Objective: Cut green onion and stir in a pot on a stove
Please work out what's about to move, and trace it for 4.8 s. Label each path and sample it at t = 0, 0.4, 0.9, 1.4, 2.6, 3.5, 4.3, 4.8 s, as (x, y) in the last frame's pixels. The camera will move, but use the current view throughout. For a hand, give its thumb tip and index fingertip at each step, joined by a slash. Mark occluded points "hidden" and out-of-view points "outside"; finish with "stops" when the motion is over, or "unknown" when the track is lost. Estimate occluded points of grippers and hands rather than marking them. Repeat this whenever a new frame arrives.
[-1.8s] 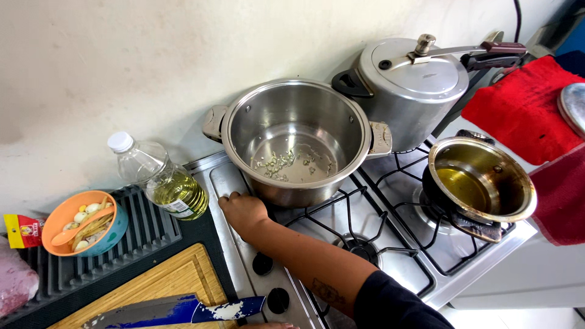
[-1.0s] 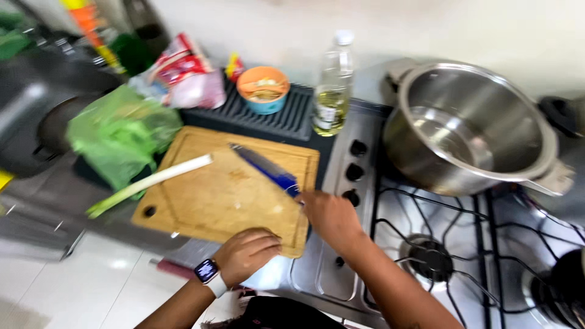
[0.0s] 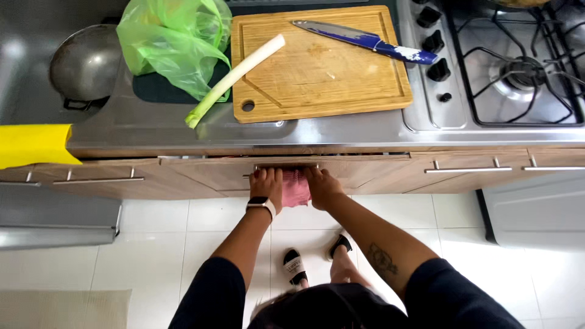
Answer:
wood-front cutlery drawer: (285, 170) (282, 186) (286, 209) (284, 198) (284, 198) hidden hidden hidden
black spoon with wooden handle: hidden hidden (350, 194) (349, 191) (395, 210) outside outside outside
pink dish towel: (292, 186) (297, 221) (292, 273) (299, 261) hidden hidden hidden hidden
left hand: (277, 198)/(279, 174) (295, 228)/(297, 187) (313, 252)/(289, 253) (314, 226)/(298, 207) (336, 197)/(346, 165) (468, 3)/outside outside outside
right hand: (316, 200)/(306, 171) (320, 239)/(310, 213) (321, 273)/(309, 260) (335, 206)/(341, 198) (408, 239)/(385, 215) outside outside outside

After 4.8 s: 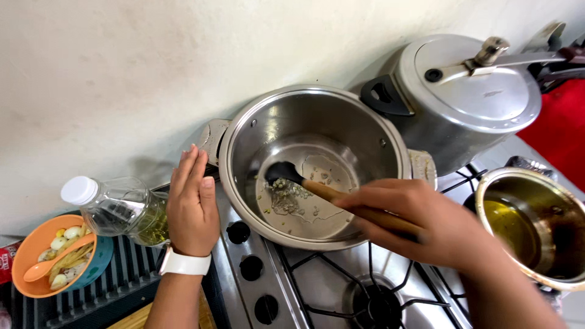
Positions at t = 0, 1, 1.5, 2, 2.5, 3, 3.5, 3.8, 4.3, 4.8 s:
black spoon with wooden handle: (343, 200) (334, 207) (322, 193) (379, 202) (384, 195) (374, 190) (391, 196) (343, 195) (379, 191) (396, 189)
left hand: (207, 179)/(204, 153) (224, 165)/(213, 149) stops
right hand: (359, 222)/(337, 204) (357, 232)/(331, 219) (343, 217)/(320, 204) (405, 228)/(375, 214) (401, 216)/(380, 203) (390, 211)/(372, 199) (421, 219)/(396, 207) (377, 215)/(354, 206) (424, 214)/(395, 217) (439, 215)/(417, 220)

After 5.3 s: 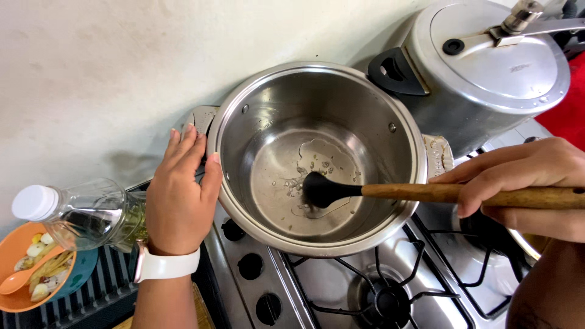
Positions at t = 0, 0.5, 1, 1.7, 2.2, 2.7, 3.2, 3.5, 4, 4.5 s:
black spoon with wooden handle: (434, 193) (412, 191) (420, 200) (413, 166) (424, 194) (422, 201) (389, 165) (391, 180) (432, 159) (427, 209)
right hand: (492, 216)/(458, 221) (459, 213)/(432, 213) (475, 222)/(443, 223) (423, 188)/(421, 167) (426, 220)/(424, 184) (420, 228)/(428, 190) (391, 194)/(394, 168) (397, 199)/(396, 178) (440, 174)/(438, 156) (512, 187)/(481, 174)

